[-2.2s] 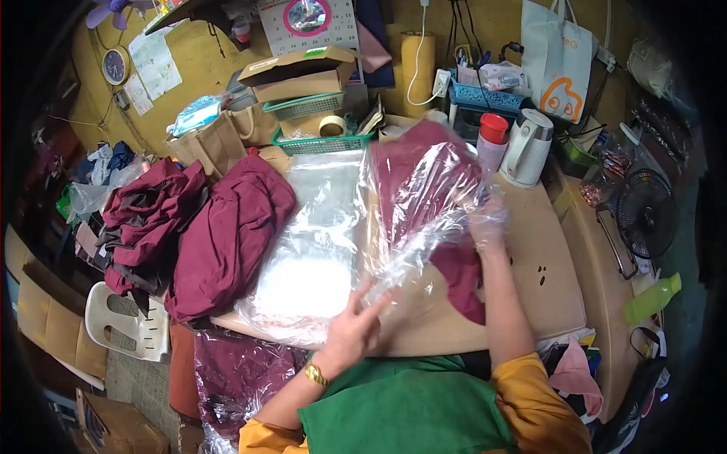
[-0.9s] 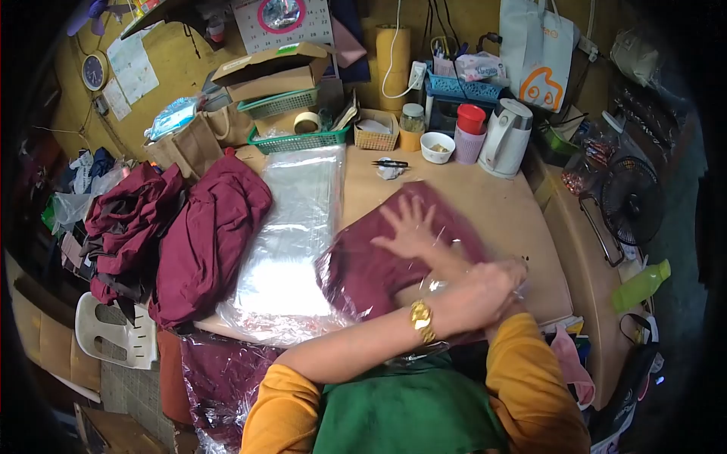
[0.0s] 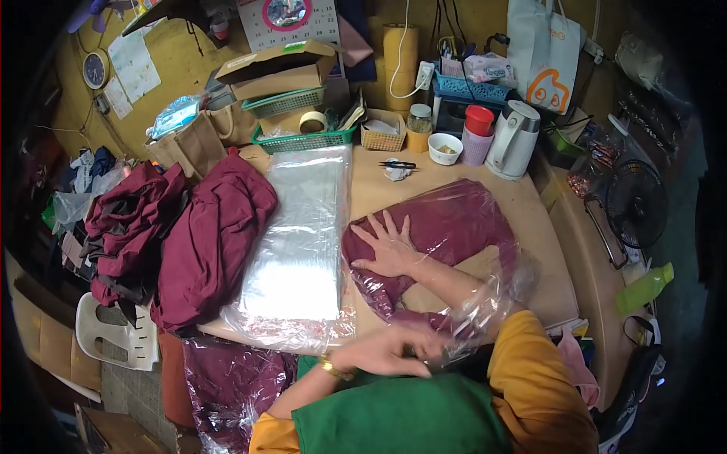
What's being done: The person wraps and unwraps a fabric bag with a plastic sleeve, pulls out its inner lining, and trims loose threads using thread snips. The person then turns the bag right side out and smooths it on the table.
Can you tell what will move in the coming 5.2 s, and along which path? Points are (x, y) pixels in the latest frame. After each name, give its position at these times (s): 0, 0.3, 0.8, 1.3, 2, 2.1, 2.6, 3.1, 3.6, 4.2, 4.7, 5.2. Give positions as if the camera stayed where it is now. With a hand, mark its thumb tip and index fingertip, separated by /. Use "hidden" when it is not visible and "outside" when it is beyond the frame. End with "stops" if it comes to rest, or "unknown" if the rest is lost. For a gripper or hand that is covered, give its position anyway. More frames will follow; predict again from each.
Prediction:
maroon fabric shoulder bag: (426, 236) (438, 243) (423, 260) (395, 261) (295, 279) (297, 280) (328, 290) (338, 286) (330, 284) (326, 284) stops
clear plastic sleeve: (437, 263) (445, 266) (447, 271) (410, 272) (342, 271) (336, 273) (377, 280) (383, 281) (393, 270) (379, 278) (384, 276) (361, 279)
left hand: (421, 341)/(429, 325) (358, 227)/(338, 223) (362, 260)/(360, 266) (322, 258)/(324, 267) (258, 341)/(258, 356) (265, 339)/(265, 352) (257, 348)/(255, 357) (271, 214)/(268, 234) (275, 212)/(256, 199) (316, 247)/(294, 228) stops
right hand: (355, 265)/(356, 227) (364, 264)/(360, 226) (431, 215)/(439, 193) (486, 371)/(472, 323) (473, 256)/(472, 246) (436, 272)/(437, 252) (517, 245)/(523, 243) (417, 191)/(420, 190) (493, 185)/(496, 186) (476, 241)/(475, 226) (405, 249)/(409, 216) (436, 234)/(450, 221)

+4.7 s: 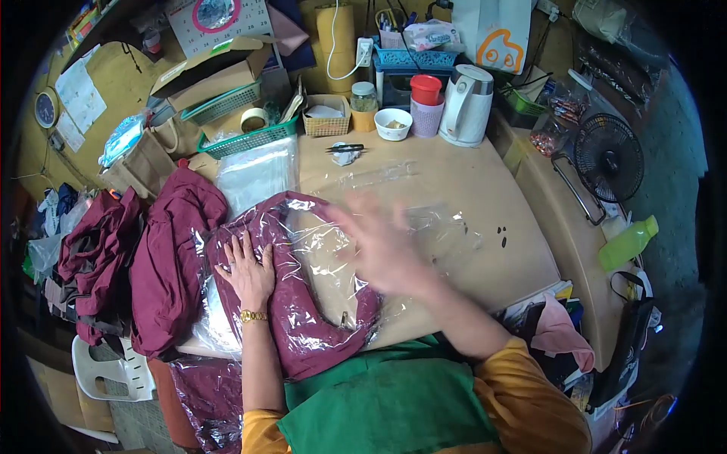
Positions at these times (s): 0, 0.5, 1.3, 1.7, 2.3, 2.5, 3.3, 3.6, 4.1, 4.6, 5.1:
maroon fabric shoulder bag: (289, 286) (284, 286) (216, 197) (248, 282) (244, 282) (250, 286) (256, 296) (254, 301) (258, 311) (245, 317) (255, 304)
clear plastic sleeve: (335, 272) (318, 276) (212, 186) (300, 273) (277, 284) (289, 281) (278, 292) (273, 297) (259, 304) (229, 312) (263, 308)
left hand: (268, 248)/(243, 233) (267, 248)/(242, 233) (227, 262)/(249, 250) (193, 293)/(180, 282) (323, 230)/(323, 218) (302, 227)/(299, 222) (169, 238)/(169, 244) (137, 263)/(141, 262) (163, 246)/(163, 250) (117, 235)/(129, 233) (287, 227)/(309, 186)
right hand: (353, 240)/(352, 203) (393, 215)/(406, 199) outside (392, 217)/(395, 210) (356, 230)/(353, 212) (366, 220)/(364, 211) (419, 241)/(428, 227) (428, 216)/(440, 204) (448, 201)/(450, 195) (462, 170)/(455, 170) (306, 249)/(307, 235)

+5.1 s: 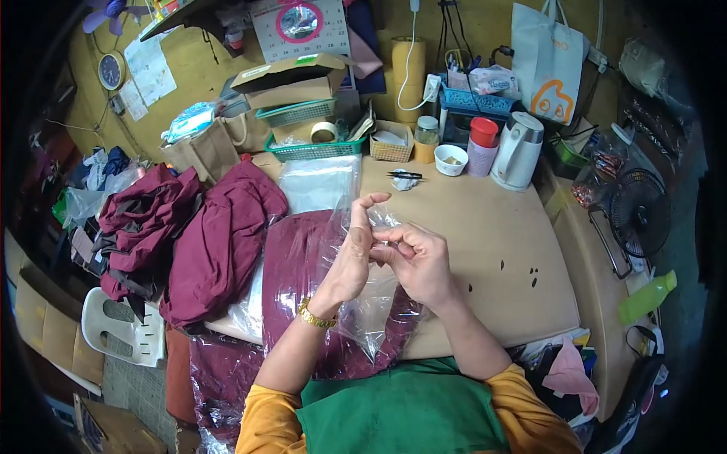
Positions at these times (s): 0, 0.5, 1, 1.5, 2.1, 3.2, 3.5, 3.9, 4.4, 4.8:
left hand: (370, 225)/(384, 199) (389, 263)/(376, 217) (378, 285)/(387, 282) (377, 273)/(379, 269) (381, 296)/(377, 295) (394, 294)/(388, 269) (384, 285)/(387, 282) (384, 284)/(383, 281) (396, 297)/(396, 293) (394, 298)/(393, 290)
right hand: (373, 250)/(377, 239) (399, 242)/(401, 222) (392, 247)/(391, 230) (378, 261)/(376, 232) (405, 250)/(406, 234) (389, 276)/(385, 279) (399, 280)/(396, 275) (402, 289)/(411, 285) (397, 280)/(401, 278) (406, 292)/(400, 284)

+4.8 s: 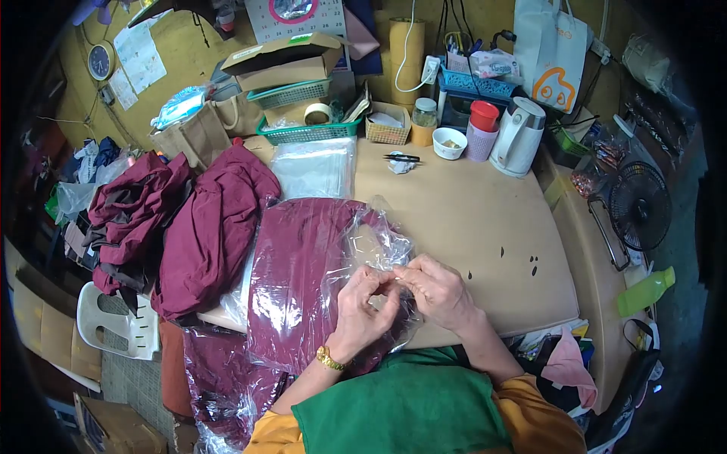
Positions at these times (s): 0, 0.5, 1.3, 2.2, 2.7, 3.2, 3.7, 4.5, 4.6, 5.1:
maroon fabric shoulder bag: (311, 284) (310, 283) (311, 283) (333, 274) (336, 271) (335, 270) (334, 272) (333, 272) stops
clear plastic sleeve: (332, 281) (333, 280) (336, 279) (356, 267) (362, 266) (366, 268) (374, 267) (372, 265) (373, 267) (354, 253)
left hand: (393, 287)/(392, 279) (401, 288)/(397, 270) (402, 290)/(407, 283) (352, 278)/(332, 250) (352, 279)/(332, 251) (351, 279)/(332, 251) (352, 279)/(333, 250) (350, 278)/(331, 250) (351, 278)/(331, 250) (409, 193)/(389, 144)
right hand: (406, 280)/(399, 272) (407, 277)/(408, 286) (441, 244)/(437, 249) (441, 230)/(454, 223) (434, 240)/(440, 228) (447, 245)/(445, 231) (495, 192)/(501, 193) (493, 200)/(500, 191) (466, 216)/(469, 205) (435, 192)/(435, 166)

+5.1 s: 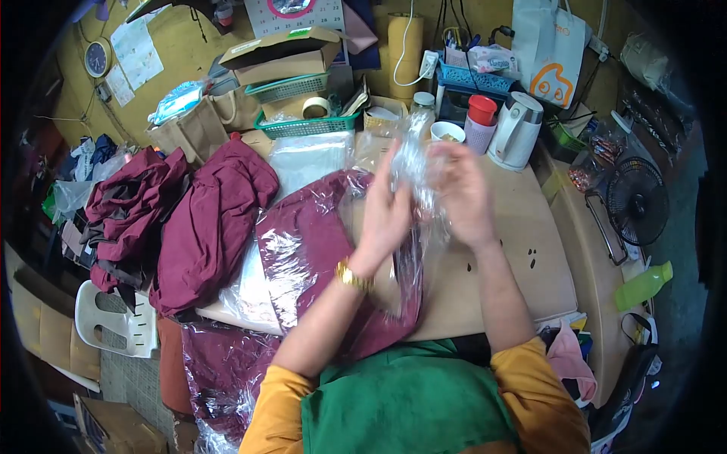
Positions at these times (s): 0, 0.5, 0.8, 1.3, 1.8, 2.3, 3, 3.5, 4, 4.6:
maroon fabric shoulder bag: (329, 259) (407, 250) (413, 259) (420, 245) (417, 245) (424, 249) (419, 247) (406, 250) (209, 349) (216, 384)
clear plastic sleeve: (354, 244) (340, 230) (369, 255) (369, 248) (359, 254) (367, 255) (364, 254) (346, 265) (197, 364) (213, 402)
left hand: (410, 183)/(390, 134) (198, 212)/(200, 199) (239, 263)/(248, 257) (261, 280)/(252, 268) (236, 220)/(236, 223) (241, 282)/(228, 268) (335, 258)/(312, 230) (267, 262)/(233, 238) (166, 413)/(158, 401) (215, 375)/(189, 376)
right hand: (436, 182)/(436, 157) (463, 238)/(456, 220) (465, 190)/(476, 169) (407, 198)/(407, 184) (401, 201)/(410, 179) (400, 201)/(411, 180) (398, 198)/(409, 175) (452, 222)/(458, 199) (276, 286)/(259, 272) (283, 401)/(255, 381)

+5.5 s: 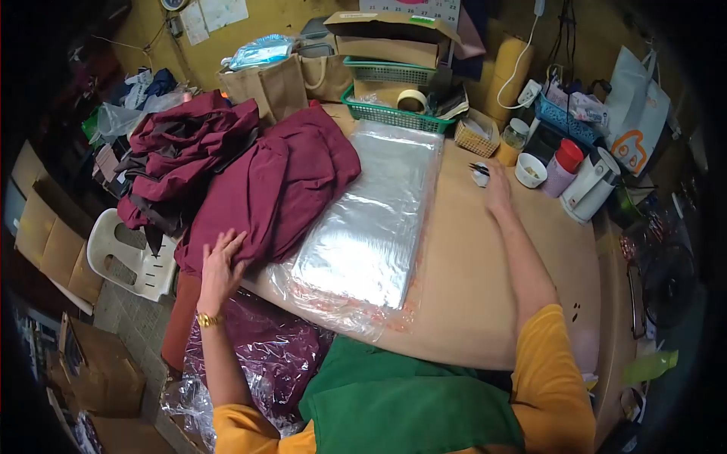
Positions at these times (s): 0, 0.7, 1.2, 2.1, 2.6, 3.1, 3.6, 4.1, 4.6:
maroon fabric bag with dark lining: (273, 191) (396, 259) (424, 292) (444, 298) (441, 293) (459, 294) (456, 297) (452, 300) (459, 304)
black thread snips: (480, 169) (508, 158) (511, 184) (511, 248) (401, 241) (422, 262) (394, 203) (401, 248) (421, 271)
small crumpled white rag: (479, 178) (496, 185) (498, 189) (503, 198) stops
left hand: (245, 260)/(233, 231) (455, 347)/(463, 304) (358, 268)/(346, 246) (320, 247)/(325, 244) (265, 271)/(272, 274) (380, 292)/(367, 280) (240, 300)/(223, 281) (334, 240)/(342, 235) (380, 268)/(379, 251)
right hand: (491, 180)/(485, 164) (497, 168)/(503, 165) (487, 192)/(486, 200) (501, 264)/(509, 264) (397, 243)/(403, 235) (415, 263)/(420, 258) (384, 221)/(392, 214) (390, 259)/(399, 253) (402, 275)/(412, 276)

